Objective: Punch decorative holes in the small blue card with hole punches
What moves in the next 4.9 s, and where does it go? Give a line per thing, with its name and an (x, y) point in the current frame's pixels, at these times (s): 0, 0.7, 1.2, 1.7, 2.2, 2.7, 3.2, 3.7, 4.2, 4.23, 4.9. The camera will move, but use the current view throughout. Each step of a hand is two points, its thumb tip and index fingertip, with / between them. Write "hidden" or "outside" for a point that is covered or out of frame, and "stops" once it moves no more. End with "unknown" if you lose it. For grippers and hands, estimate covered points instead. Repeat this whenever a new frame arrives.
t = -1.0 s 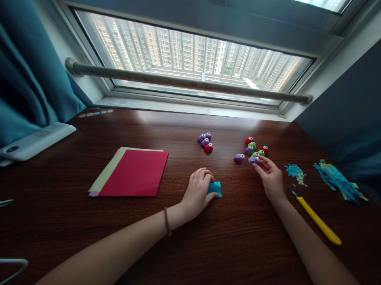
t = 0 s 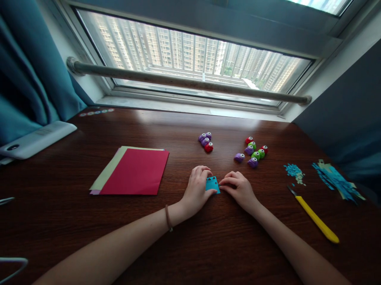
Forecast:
purple hole punch: (208, 136) (208, 136) (208, 136) (208, 137) (228, 152) (233, 178) (230, 186) (229, 189) (223, 190) stops
left hand: (215, 190)/(214, 178) (215, 191)/(214, 178) (216, 192)/(213, 180) (215, 190)/(215, 180) (211, 176)/(209, 166) (218, 183)/(215, 178) (219, 188)/(218, 178) (220, 188)/(218, 178) (217, 188)/(214, 185) (217, 188)/(214, 185) (214, 195)/(216, 185)
right hand: (222, 185)/(221, 185) (298, 173)/(299, 174) (289, 157)/(289, 154) (212, 140)/(205, 134) (230, 154)/(232, 146) (232, 184)/(231, 171) (225, 196)/(232, 183) (223, 197)/(231, 185) (225, 195)/(222, 188) stops

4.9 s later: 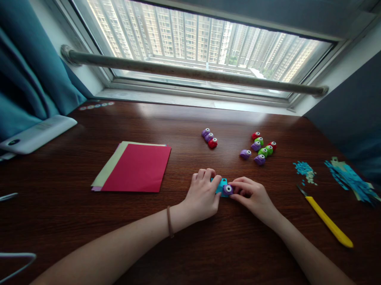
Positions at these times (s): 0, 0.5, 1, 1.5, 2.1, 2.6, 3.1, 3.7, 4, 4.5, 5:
small blue card: (221, 187) (222, 186) (222, 185) (221, 185) (221, 185) (221, 184) (221, 184) (221, 185) (219, 183) (218, 184) (214, 175)
purple hole punch: (227, 190) (228, 189) (228, 188) (228, 188) (229, 190) (228, 190) (231, 190) (250, 167) stops
left hand: (218, 194)/(221, 183) (221, 192)/(221, 182) (220, 191)/(219, 179) (217, 188)/(222, 170) (224, 197)/(234, 182) (223, 195)/(230, 188) (221, 194)/(233, 187) (215, 188)/(221, 178) (214, 187)/(220, 177) (215, 186)/(218, 178) (214, 177)/(215, 170)
right hand: (232, 196)/(228, 187) (234, 195)/(229, 185) (234, 194)/(228, 182) (234, 193)/(230, 177) (236, 189)/(236, 173) (239, 197)/(226, 186) (239, 193)/(231, 181) (250, 172)/(253, 162) (250, 170)/(256, 160) (228, 187)/(230, 189) (231, 187)/(230, 191)

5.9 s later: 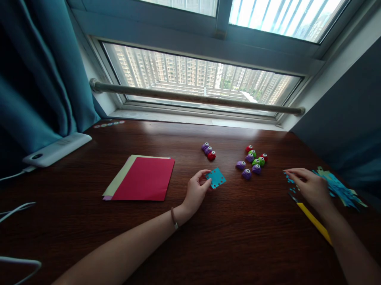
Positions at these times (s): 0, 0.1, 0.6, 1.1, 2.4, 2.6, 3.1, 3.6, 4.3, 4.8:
small blue card: (216, 178) (216, 179) (218, 184) (219, 184) (220, 189) (220, 190) (221, 191) (220, 195) stops
purple hole punch: (208, 150) (208, 150) (208, 151) (226, 170) (231, 183) (231, 185) (229, 185) (227, 189) stops
left hand: (213, 178)/(211, 172) (213, 178)/(212, 174) (214, 181)/(215, 177) (214, 180)/(216, 177) (218, 185)/(218, 181) (218, 185)/(218, 181) (219, 187)/(219, 183) (218, 191)/(219, 187) (220, 191)/(219, 180) (223, 197)/(227, 190)
right hand: (288, 174)/(286, 172) (265, 168)/(264, 168) (206, 149)/(210, 148) (233, 168)/(228, 165) (229, 191)/(229, 178) (230, 191)/(229, 181) (229, 192)/(228, 183) (229, 194)/(226, 186) (228, 197)/(225, 184) (233, 198)/(225, 186)

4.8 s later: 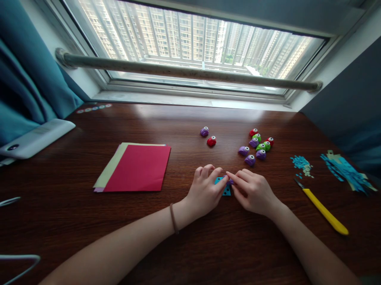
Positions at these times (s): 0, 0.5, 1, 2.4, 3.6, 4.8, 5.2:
small blue card: (223, 187) (228, 191) (229, 192) (221, 189) stops
purple hole punch: (229, 180) (229, 182) hidden (247, 160) stops
left hand: (224, 186)/(229, 179) (227, 190)/(230, 179) (228, 190)/(232, 180) (223, 191)/(217, 184) (214, 175)/(211, 180) (199, 158)/(198, 170) (200, 159)/(199, 170)
right hand: (235, 187)/(226, 175) (236, 192)/(227, 176) (236, 192)/(226, 176) (238, 172)/(237, 169) (230, 182)/(231, 184) (317, 161)/(317, 158) (322, 159)/(323, 153)

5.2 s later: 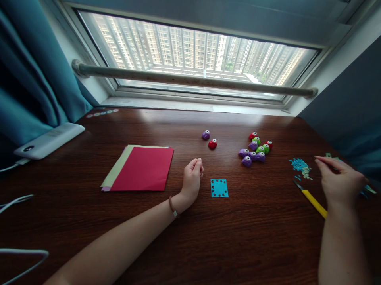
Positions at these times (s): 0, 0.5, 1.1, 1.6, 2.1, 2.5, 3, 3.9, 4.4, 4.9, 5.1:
small blue card: (219, 188) (219, 188) (219, 188) (219, 190) (221, 189) (220, 181) (220, 179) (220, 180) (220, 181) (219, 185) (219, 186)
red hole punch: (213, 144) (213, 144) (213, 144) (210, 146) (224, 156) (235, 172) (233, 174) (232, 174) (229, 177) (227, 182) (226, 183)
left hand: (202, 160)/(200, 171) (204, 161)/(202, 172) (214, 170)/(210, 171) (221, 187)/(216, 181) (223, 186)/(217, 184) (222, 176)/(217, 179) (221, 175)/(216, 180) (222, 176)/(217, 180) (222, 177)/(217, 181) (221, 180)/(217, 182) (221, 181)/(216, 183)
right hand: (317, 160)/(318, 155) (318, 161)/(320, 157) (280, 159)/(282, 153) (207, 147)/(208, 140) (224, 162)/(224, 150) (237, 178)/(236, 165) (234, 181)/(234, 168) (233, 182)/(232, 171) (231, 185)/(230, 174) (230, 187)/(227, 179) (229, 189)/(225, 180)

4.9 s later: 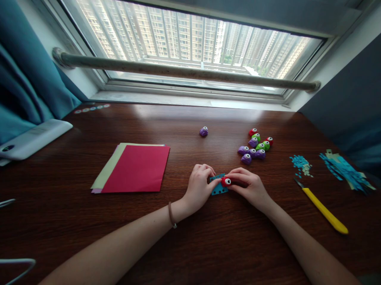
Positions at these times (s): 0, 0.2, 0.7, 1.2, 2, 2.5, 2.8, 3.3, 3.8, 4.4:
red hole punch: (226, 182) (225, 184) (225, 183) (225, 182) (225, 183) (225, 185) (226, 185) (235, 178) (267, 164) (258, 159)
left hand: (220, 179)/(215, 181) (220, 180)/(215, 182) (216, 186)/(217, 172) (217, 184)/(218, 171) (222, 195)/(222, 190) (220, 195)/(222, 191) (215, 184)/(223, 181) (216, 186)/(217, 177) (216, 186)/(217, 180) (221, 179)/(219, 175)
right hand: (229, 186)/(226, 178) (229, 188)/(224, 179) (228, 188)/(225, 179) (228, 189)/(225, 178) (235, 191)/(222, 178) (234, 191)/(221, 178) (230, 189)/(223, 177) (235, 180)/(231, 171) (263, 165)/(266, 153) (254, 159)/(255, 152)

